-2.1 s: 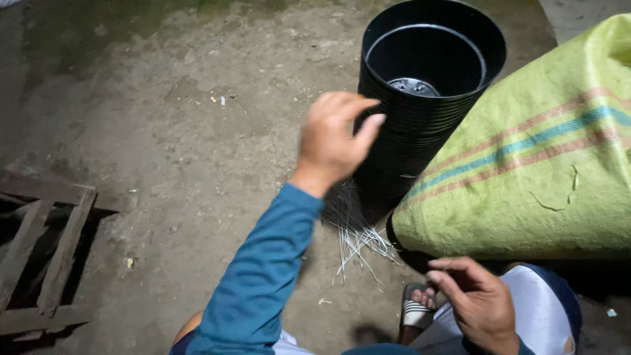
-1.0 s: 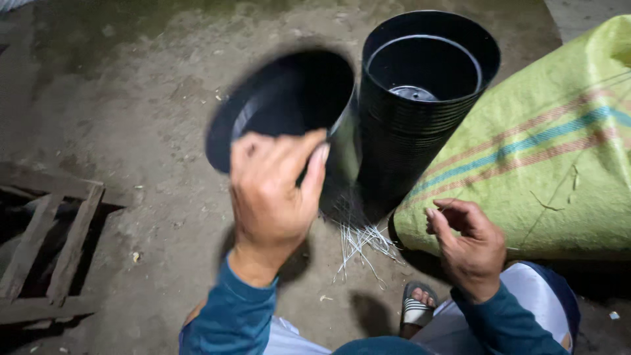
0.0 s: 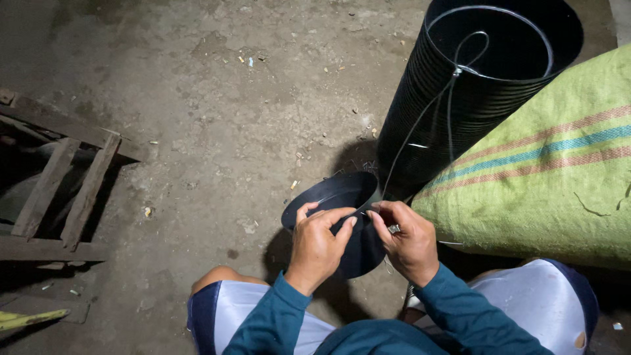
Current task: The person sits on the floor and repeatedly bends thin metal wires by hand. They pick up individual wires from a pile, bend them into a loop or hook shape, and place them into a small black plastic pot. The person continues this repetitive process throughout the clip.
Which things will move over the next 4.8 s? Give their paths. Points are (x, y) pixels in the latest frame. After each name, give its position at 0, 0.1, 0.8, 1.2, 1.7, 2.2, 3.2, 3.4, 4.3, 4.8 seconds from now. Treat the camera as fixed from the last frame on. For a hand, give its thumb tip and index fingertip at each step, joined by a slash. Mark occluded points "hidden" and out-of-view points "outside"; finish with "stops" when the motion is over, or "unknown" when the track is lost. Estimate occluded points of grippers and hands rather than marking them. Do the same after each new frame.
black plastic pot: (337, 223) (330, 219) (326, 219) (331, 225) (340, 238) (346, 231) (341, 226) (342, 239) (345, 266) (345, 270)
looped wire hanger: (436, 120) (412, 126) (392, 138) (356, 145) (357, 161) (390, 177) (339, 163) (353, 166) (384, 171) (385, 170)
left hand: (354, 220)/(353, 214) (354, 220)/(354, 214) (357, 224)/(356, 217) (354, 228)/(353, 219) (357, 242)/(356, 236) (363, 241)/(362, 240) (357, 225)/(354, 229) (358, 228)/(356, 231) (363, 235)/(361, 231) (365, 238)/(362, 236)
right hand: (371, 214)/(378, 207) (370, 217)/(374, 208) (366, 219)/(367, 209) (364, 231)/(360, 215) (367, 240)/(370, 233) (366, 247)/(373, 240) (369, 242)/(369, 236) (370, 238)/(368, 238) (368, 258)/(366, 253) (364, 273)/(368, 267)

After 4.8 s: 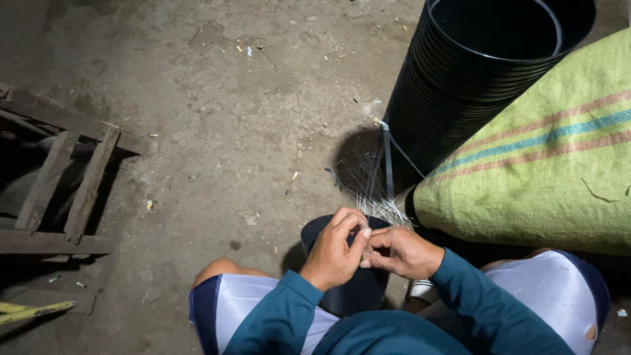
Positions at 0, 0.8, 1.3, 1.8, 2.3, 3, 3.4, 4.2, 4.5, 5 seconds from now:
black plastic pot: (347, 262) (323, 251) (339, 249) (359, 269) (356, 244) (367, 249) (368, 248) (349, 246) (345, 221) (339, 232)
looped wire hanger: (387, 161) (377, 160) (376, 146) (344, 133) (311, 164) (313, 178) (312, 176) (320, 174) (304, 186) (319, 169)
left hand: (366, 231)/(364, 228) (352, 219)/(338, 232) (317, 198)/(314, 211) (286, 189)/(301, 195) (357, 227)/(356, 221) (352, 225)/(356, 219) (354, 224)/(357, 218) (362, 229)/(361, 229) (356, 239)/(361, 237) (358, 236)/(350, 231)
right hand: (366, 265)/(370, 259) (409, 223)/(394, 235) (412, 207)/(405, 201) (411, 194)/(405, 193) (383, 207)/(380, 195) (375, 218)/(370, 214) (373, 219)/(369, 214) (371, 236)/(373, 229) (367, 244)/(372, 235) (368, 246)/(359, 227)

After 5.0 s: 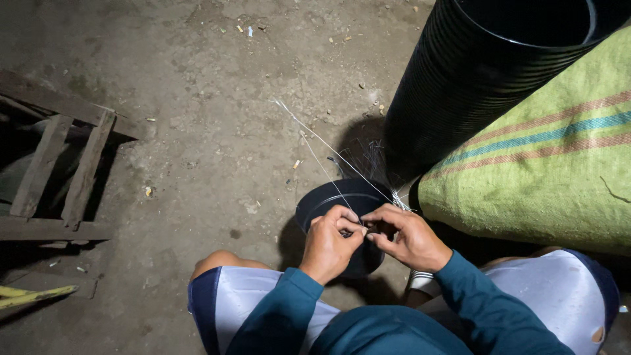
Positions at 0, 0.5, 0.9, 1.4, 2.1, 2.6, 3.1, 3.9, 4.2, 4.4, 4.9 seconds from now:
black plastic pot: (343, 225) (344, 225) (337, 216) (342, 236) (342, 241) (336, 218) (337, 211) (286, 166) (233, 169) (231, 163) (231, 163)
looped wire hanger: (323, 160) (328, 159) (331, 156) (325, 160) (323, 178) (336, 195) (324, 193) (258, 152) hidden hidden hidden
left hand: (363, 229)/(354, 224) (357, 219)/(356, 220) (354, 215)/(354, 215) (357, 218)/(356, 216) (288, 163)/(280, 143) (309, 175)/(315, 173) (313, 166)/(312, 160) (229, 135)/(236, 130) (161, 136)/(164, 131) (148, 139)/(137, 130) (204, 142)/(140, 132)
right hand: (373, 240)/(364, 220) (371, 232)/(369, 231) (366, 236)/(364, 234) (363, 241)/(359, 231) (367, 253)/(369, 249) (365, 245)/(366, 243) (363, 243)/(362, 238) (361, 237)/(356, 204) (363, 237)/(362, 216) (381, 222)/(380, 211) (388, 220)/(379, 202)

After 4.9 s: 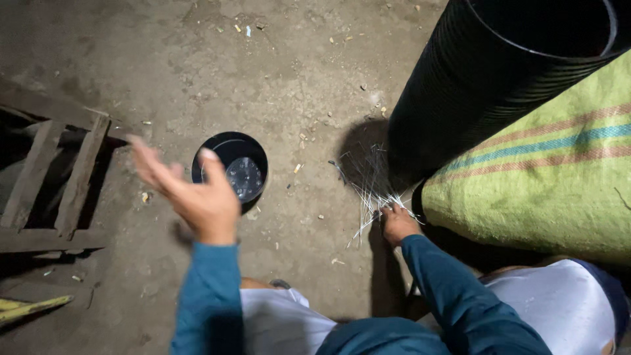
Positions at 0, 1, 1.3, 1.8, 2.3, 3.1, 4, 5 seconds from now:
looped wire hanger: hidden (387, 181) (416, 188) (429, 192) (438, 200) (425, 198) (393, 209) (392, 223)
left hand: (203, 155)/(134, 147) (355, 205)/(352, 187) (357, 208)/(353, 187) (365, 227)/(371, 207) (378, 209)/(380, 196) (399, 230)/(398, 215) (390, 200)/(389, 199) (385, 202)/(387, 192)
right hand: (392, 227)/(383, 208) (422, 184)/(422, 181) (461, 187)/(460, 183) (486, 198)/(482, 187) (499, 202)/(496, 193) (425, 191)/(416, 186) (398, 210)/(395, 213) (395, 213)/(396, 223)

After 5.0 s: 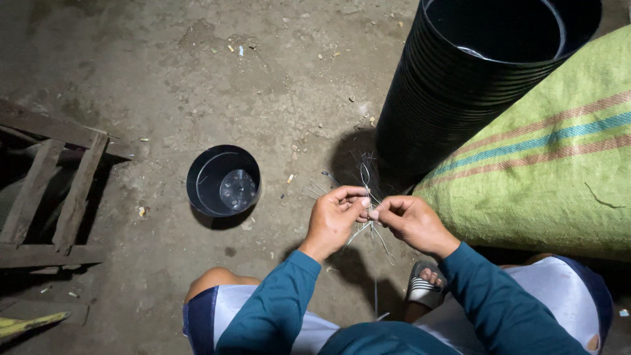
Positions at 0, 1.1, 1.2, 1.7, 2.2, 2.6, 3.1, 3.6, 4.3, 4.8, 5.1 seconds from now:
black plastic pot: (510, 23) (510, 23) (510, 23) (510, 23) (510, 23) (510, 23) (510, 23) (508, 6) (272, 27) (370, 232) (350, 215)
looped wire hanger: (373, 222) (392, 215) (390, 212) (372, 207) (369, 195) (342, 181) (400, 164) (629, 132) (573, 101) (411, 128) (409, 131)
left hand: (366, 202)/(368, 194) (388, 246)/(391, 243) (380, 240)/(385, 235) (374, 200)/(378, 191) (347, 185)/(355, 180) (307, 164)/(315, 158) (394, 147)/(383, 132) (478, 62)/(474, 52) (303, 64)/(299, 54) (357, 209)/(355, 204) (361, 208)/(360, 204)
right hand: (375, 212)/(377, 222) (401, 184)/(399, 191) (397, 189)/(395, 195) (371, 209)/(374, 212) (381, 205)/(374, 204) (378, 228)/(385, 210) (407, 205)/(407, 198) (477, 183)/(473, 178) (448, 182)/(444, 174) (382, 210)/(382, 205) (381, 212)/(381, 207)

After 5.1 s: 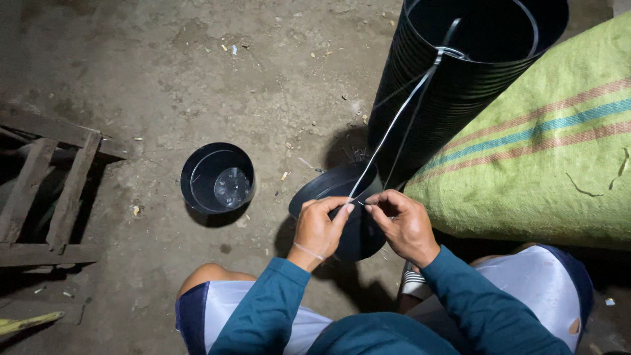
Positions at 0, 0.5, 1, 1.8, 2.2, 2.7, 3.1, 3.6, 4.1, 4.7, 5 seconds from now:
black plastic pot: (340, 212) (342, 216) (336, 208) (351, 227) (353, 214) (355, 226) (346, 213) (346, 220) (346, 246) (353, 256) (356, 261)
looped wire hanger: (397, 128) (381, 135) (346, 134) (353, 160) (336, 164) (330, 143) (332, 142) (346, 147) (338, 147) (353, 144) (370, 144)
left hand: (351, 205)/(350, 201) (353, 207)/(351, 202) (359, 216)/(357, 209) (364, 214)/(366, 202) (362, 223)/(363, 221) (365, 216)/(360, 211) (358, 207)/(356, 210) (361, 210)/(357, 209) (360, 214)/(358, 212) (369, 218)/(370, 215) (369, 217)/(369, 213)
right hand: (371, 209)/(371, 204) (369, 211)/(369, 206) (367, 212)/(367, 203) (365, 225)/(370, 216) (367, 229)/(375, 220) (372, 228)/(366, 211) (365, 226)/(370, 220) (363, 221)/(370, 217) (365, 235)/(365, 229) (376, 245)/(366, 236) (373, 246)/(366, 241)

